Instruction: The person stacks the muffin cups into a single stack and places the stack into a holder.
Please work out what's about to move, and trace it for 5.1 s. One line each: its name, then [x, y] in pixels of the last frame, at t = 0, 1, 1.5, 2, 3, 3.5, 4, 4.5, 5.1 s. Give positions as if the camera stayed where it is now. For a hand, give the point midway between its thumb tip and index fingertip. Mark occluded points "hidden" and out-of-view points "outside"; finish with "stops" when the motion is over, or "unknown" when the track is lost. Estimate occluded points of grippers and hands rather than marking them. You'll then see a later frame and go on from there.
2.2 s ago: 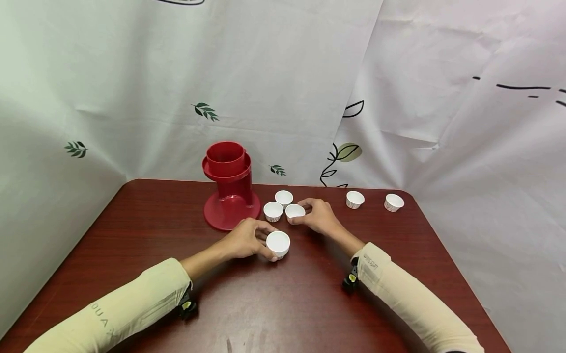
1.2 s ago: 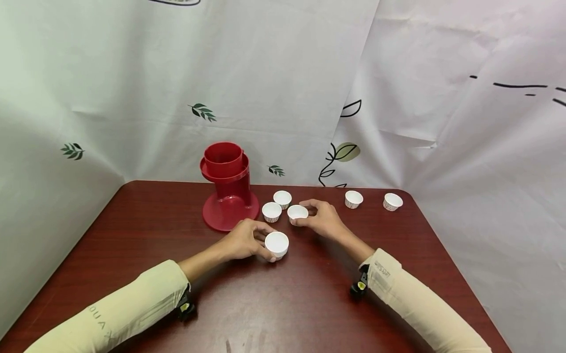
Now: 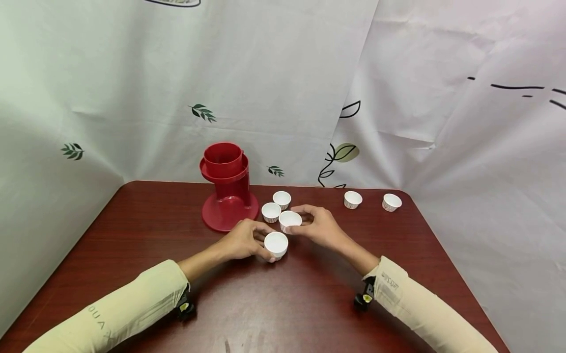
white paper muffin cup: [290, 222] [279, 233] [276, 240] [276, 242] hidden hidden hidden hidden hidden
right hand: [283, 222] [272, 235] [270, 242] [270, 244] [270, 245] [270, 246] [277, 242] [305, 214] [332, 199]

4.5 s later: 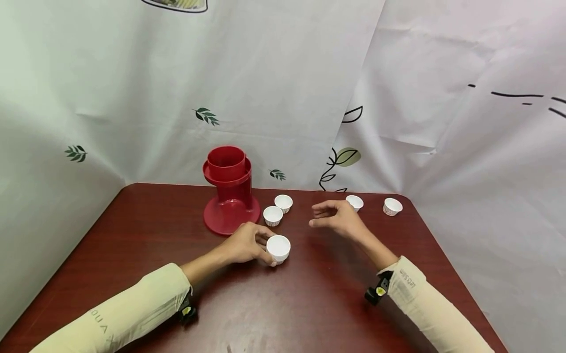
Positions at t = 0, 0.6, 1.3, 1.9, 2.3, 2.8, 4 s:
white paper muffin cup: [355, 202] [355, 202] [355, 202] [355, 202] [353, 203] [352, 203] [334, 205]
right hand: [307, 217] [334, 203] [350, 196] [352, 197] [350, 201] [348, 203] [329, 205]

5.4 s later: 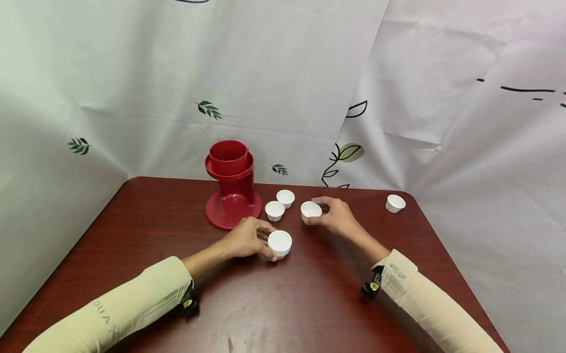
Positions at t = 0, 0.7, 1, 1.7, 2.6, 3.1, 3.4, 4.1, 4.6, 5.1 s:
white paper muffin cup: [311, 212] [299, 218] [295, 222] [288, 228] [280, 239] [281, 238] [281, 239] [280, 239] hidden hidden
right hand: [304, 212] [292, 219] [287, 222] [279, 230] [276, 239] [279, 241] [279, 241] [279, 241] [293, 230] [314, 213]

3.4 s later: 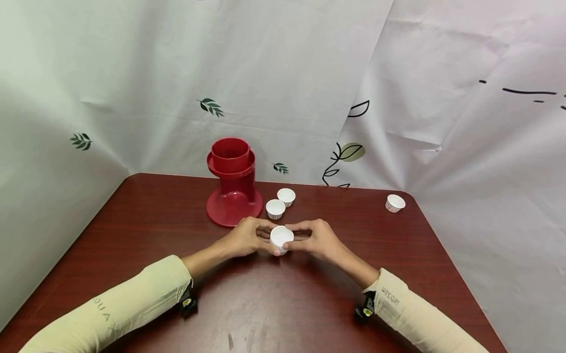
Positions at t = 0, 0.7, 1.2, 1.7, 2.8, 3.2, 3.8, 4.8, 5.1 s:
right hand: [280, 240] [280, 239] [294, 229] [315, 212] [354, 202] [363, 198] [377, 194] [393, 193] [398, 196]

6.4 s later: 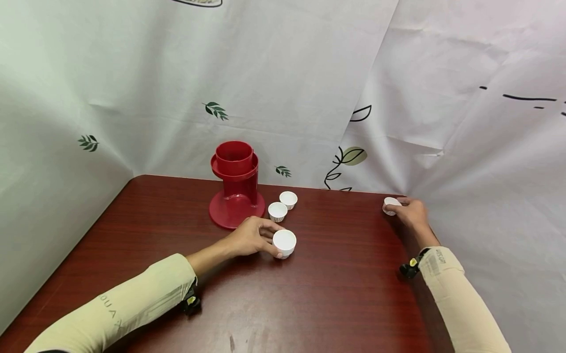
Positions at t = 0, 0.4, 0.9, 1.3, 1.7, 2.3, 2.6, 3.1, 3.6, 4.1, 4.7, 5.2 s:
white paper muffin cup: [392, 206] [383, 205] [368, 202] [358, 202] [350, 202] [340, 205] [332, 207] [322, 210] [308, 216] [292, 226] [285, 236] [285, 239]
right hand: [391, 205] [382, 204] [365, 201] [354, 201] [345, 201] [335, 204] [327, 206] [315, 210] [300, 216] [284, 227] [277, 237] [277, 241]

